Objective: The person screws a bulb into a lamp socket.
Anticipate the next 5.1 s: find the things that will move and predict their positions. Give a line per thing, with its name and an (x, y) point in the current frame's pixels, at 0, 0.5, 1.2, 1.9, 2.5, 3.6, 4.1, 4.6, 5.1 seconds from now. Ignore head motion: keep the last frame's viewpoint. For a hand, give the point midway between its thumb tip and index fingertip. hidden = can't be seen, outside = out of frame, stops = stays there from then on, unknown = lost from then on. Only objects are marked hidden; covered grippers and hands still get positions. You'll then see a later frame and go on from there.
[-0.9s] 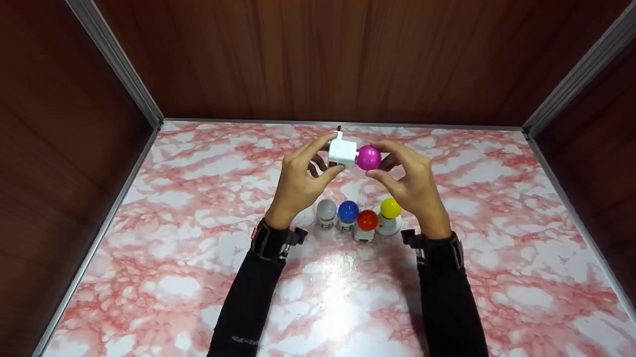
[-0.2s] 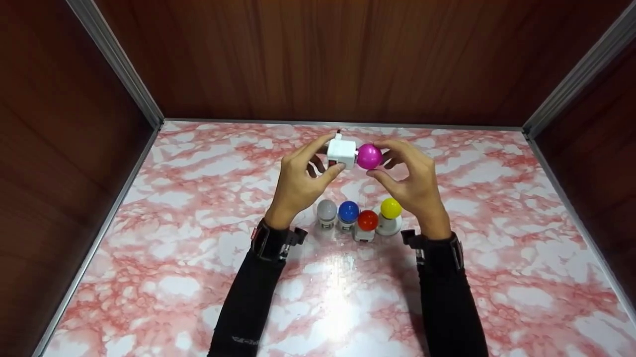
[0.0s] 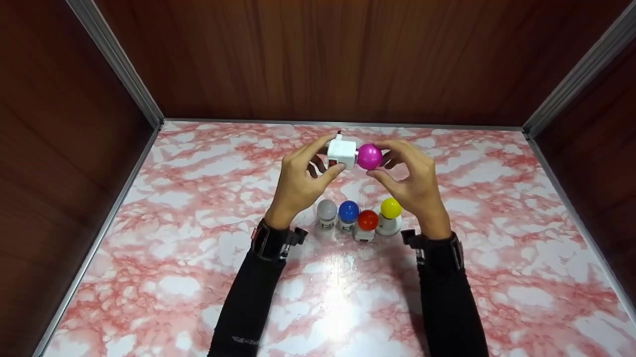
pink bulb in white plug socket: (356, 154) (356, 155) (352, 160) (343, 167) (315, 193) (304, 211) stops
left hand: (345, 148) (346, 148) (345, 157) (340, 165) (314, 196) (305, 215) stops
right hand: (377, 156) (376, 156) (375, 158) (366, 163) (332, 188) (313, 201) (326, 191) (361, 195) (371, 213)

